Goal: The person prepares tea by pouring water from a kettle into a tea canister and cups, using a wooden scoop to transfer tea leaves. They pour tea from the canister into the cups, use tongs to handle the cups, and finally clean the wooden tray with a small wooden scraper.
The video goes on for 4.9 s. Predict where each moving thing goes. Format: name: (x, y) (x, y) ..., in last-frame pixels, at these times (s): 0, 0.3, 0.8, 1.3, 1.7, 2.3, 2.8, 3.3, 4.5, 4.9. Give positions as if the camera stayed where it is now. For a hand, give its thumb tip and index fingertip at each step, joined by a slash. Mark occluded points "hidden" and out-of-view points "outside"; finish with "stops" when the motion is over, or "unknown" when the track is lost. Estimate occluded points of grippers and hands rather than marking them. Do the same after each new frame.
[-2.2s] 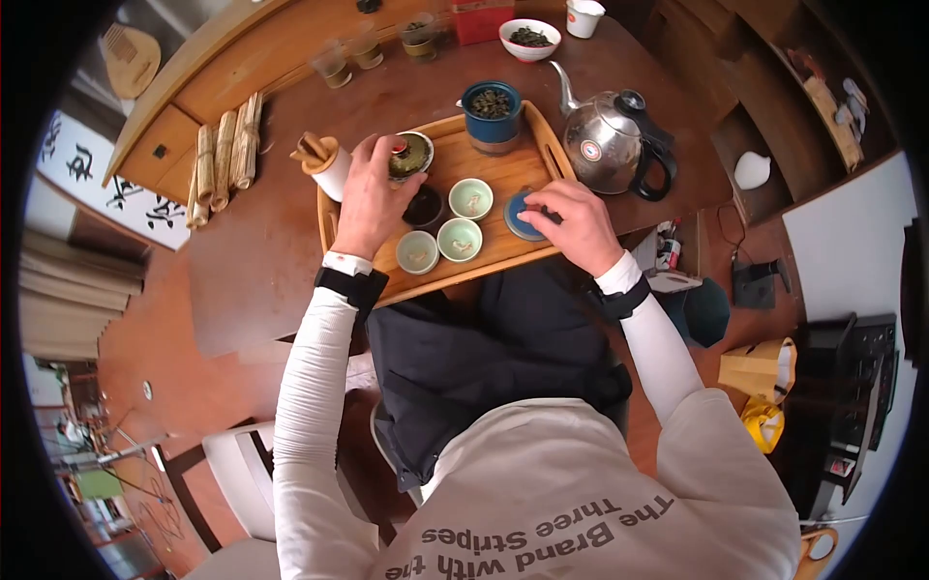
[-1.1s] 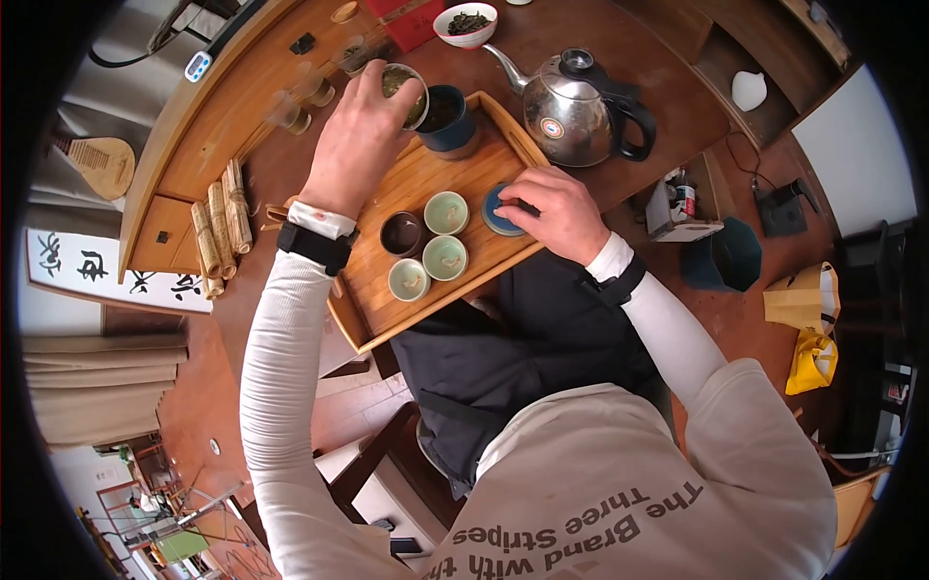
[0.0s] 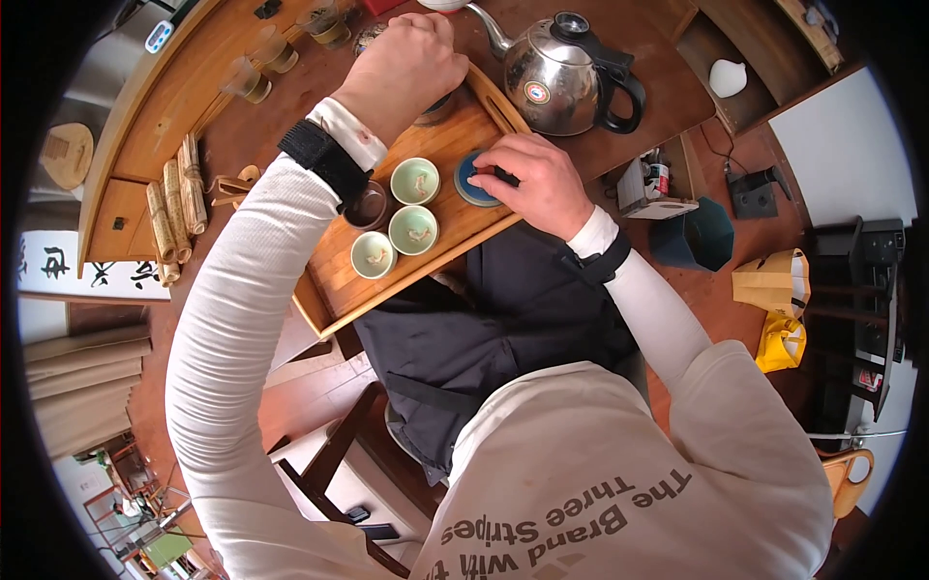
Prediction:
green patterned gaiwan with red knob: (372, 41) (369, 41) (370, 40) (369, 40) (368, 40) (368, 40) (367, 41) (366, 42) (326, 159) (326, 167)
blue teapot lid with red knob: (480, 178) (480, 178) (480, 178) (480, 178) (481, 178) (482, 178) (482, 178) (483, 178) (469, 181) (350, 97)
left hand: (421, 62)/(433, 54) (419, 60)/(431, 53) (419, 62)/(433, 54) (416, 61)/(431, 54) (415, 62)/(431, 53) (415, 62)/(431, 52) (413, 62)/(429, 53) (413, 62)/(432, 50) (349, 162)/(308, 158) (351, 174)/(295, 159)

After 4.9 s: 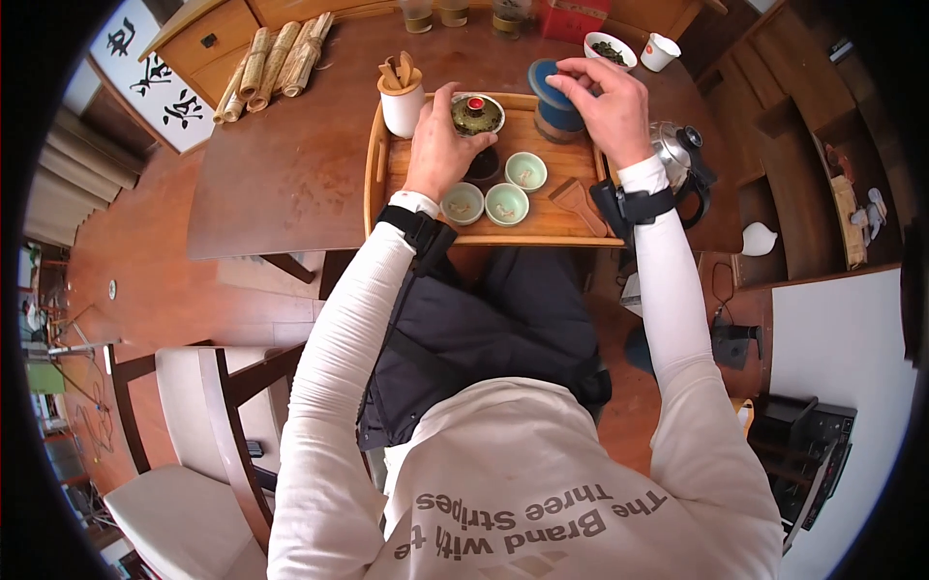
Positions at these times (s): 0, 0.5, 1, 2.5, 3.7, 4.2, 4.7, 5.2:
blue ceramic teapot: (559, 110) (559, 110) (559, 110) (558, 110) (561, 107) (579, 137) (567, 159) (563, 159)
blue teapot lid with red knob: (552, 83) (570, 90) (571, 93) (565, 89) (567, 88) (575, 126) (556, 152) (551, 154)
left hand: (491, 133)/(458, 90) (386, 185)/(378, 165) (387, 183)/(385, 158) (393, 176)/(390, 163) (392, 175)/(390, 167) unknown
right hand: (555, 81)/(564, 67) (573, 78)/(579, 69) (572, 83)/(575, 72) (536, 100)/(548, 72) (541, 107)/(562, 68) (561, 157)/(559, 100) (558, 174)/(538, 129) (560, 177)/(532, 134)

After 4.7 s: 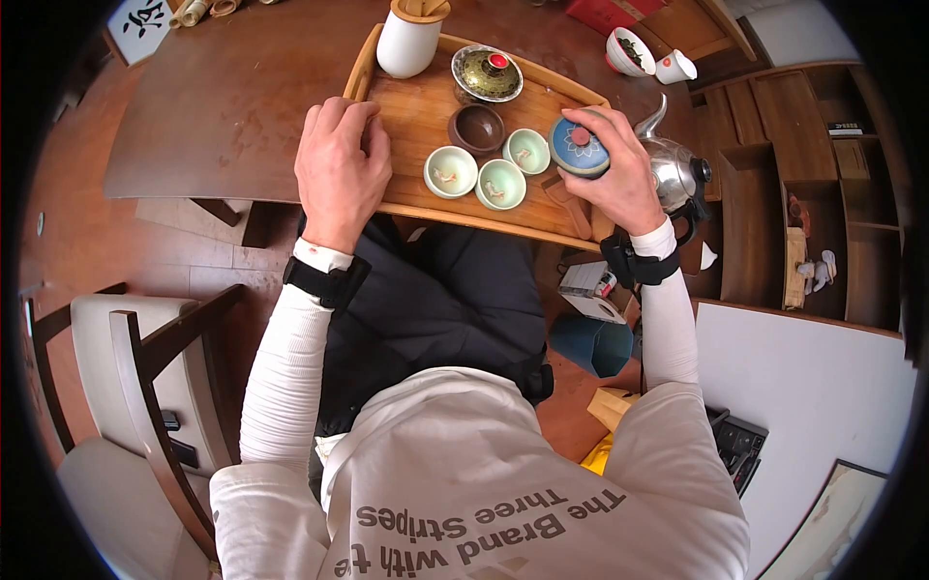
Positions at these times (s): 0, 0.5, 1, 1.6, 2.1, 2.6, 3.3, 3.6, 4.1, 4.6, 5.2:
blue ceramic teapot: (579, 152) (572, 150) (570, 149) (575, 141) (587, 135) (587, 135) (586, 134) (575, 125) (553, 109) (549, 77) (545, 78)
blue teapot lid with red knob: (579, 145) (570, 145) (568, 145) (567, 142) (578, 137) (578, 137) (578, 137) (565, 128) (542, 112) (535, 82) (533, 82)
right hand: (572, 169)/(570, 114) (569, 170)/(558, 116) (571, 171)/(557, 116) (578, 165)/(551, 114) (587, 161)/(560, 107) unknown

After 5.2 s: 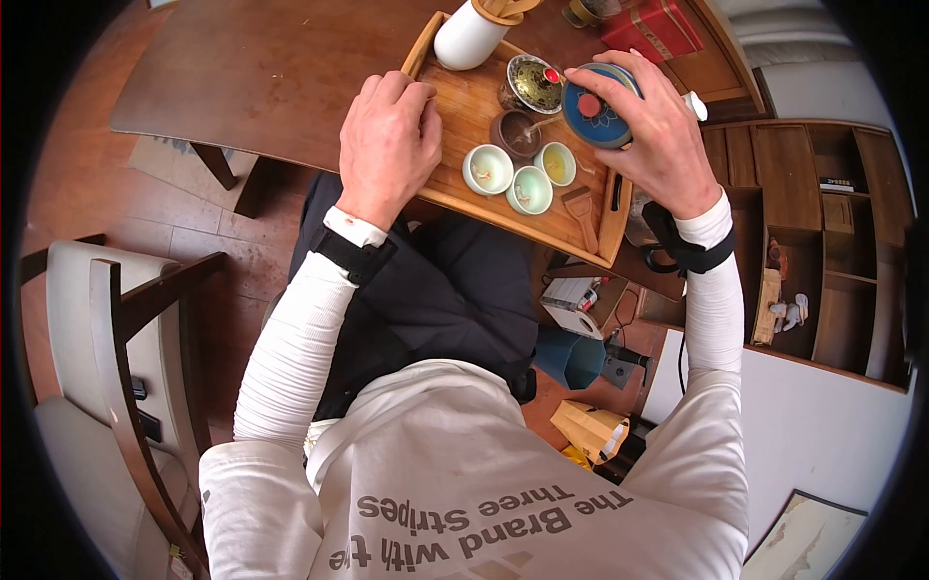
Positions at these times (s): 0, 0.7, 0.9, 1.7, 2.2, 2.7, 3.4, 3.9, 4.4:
blue ceramic teapot: (607, 104) (581, 119) (568, 132) (584, 139) (563, 150) (593, 176) (630, 183) (614, 182) (598, 182)
blue teapot lid with red knob: (597, 106) (573, 119) (558, 137) (573, 146) (549, 158) (582, 183) (620, 190) (604, 188) (590, 187)
right hand: (589, 126)/(575, 73) (582, 141)/(557, 90) (561, 158)/(539, 104) (573, 167)/(550, 113) (553, 175)/(528, 133) (586, 199)/(566, 155) (619, 204)/(606, 157) unknown

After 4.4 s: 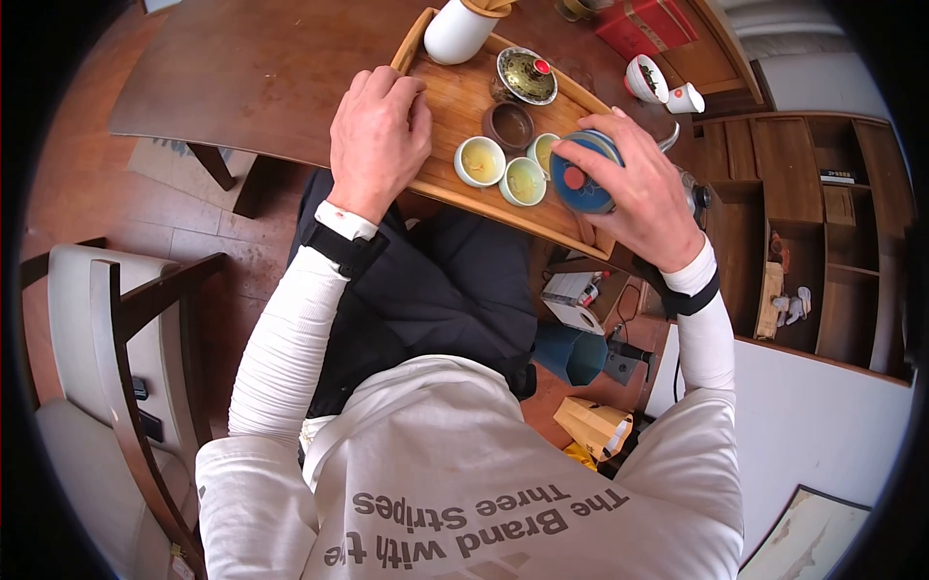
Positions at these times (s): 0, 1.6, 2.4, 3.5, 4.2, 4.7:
blue ceramic teapot: (591, 170) (603, 148) (581, 111) (601, 113) stops
blue teapot lid with red knob: (582, 175) (594, 151) (578, 105) (620, 104) stops
right hand: (582, 195)/(565, 149) (601, 178)/(582, 124) (582, 135)/(562, 77) (582, 120)/(628, 84) (608, 205)/(600, 229) (602, 202)/(599, 227)

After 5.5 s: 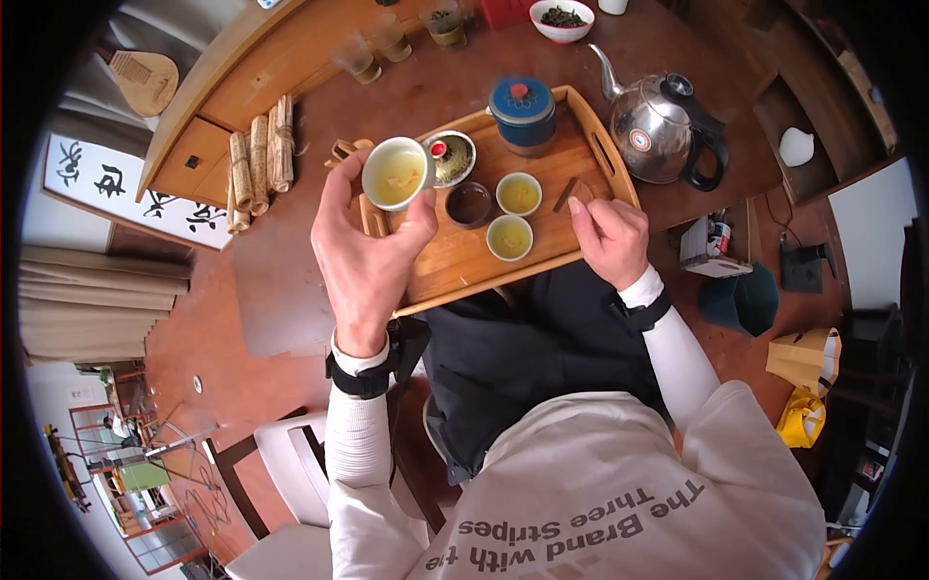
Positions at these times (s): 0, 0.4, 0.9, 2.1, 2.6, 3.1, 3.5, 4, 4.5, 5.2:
pale green teacup: (396, 174) (349, 120) (428, 186) (697, 552) (398, 202) (439, 209) (420, 191) (443, 246) (458, 243) (458, 243)
pale green teacup: (509, 238) (509, 238) (509, 238) (509, 238) (509, 238) (509, 238) (509, 238) (509, 238) (509, 238) (484, 228)
left hand: (424, 197)/(380, 160) (378, 140)/(330, 100) (448, 236)/(399, 144) (471, 523)/(520, 474) (428, 240)/(369, 169) (452, 227)/(424, 187) (435, 210)/(435, 166) (463, 257)/(424, 238) (518, 257)/(480, 239) (502, 247)/(461, 216)

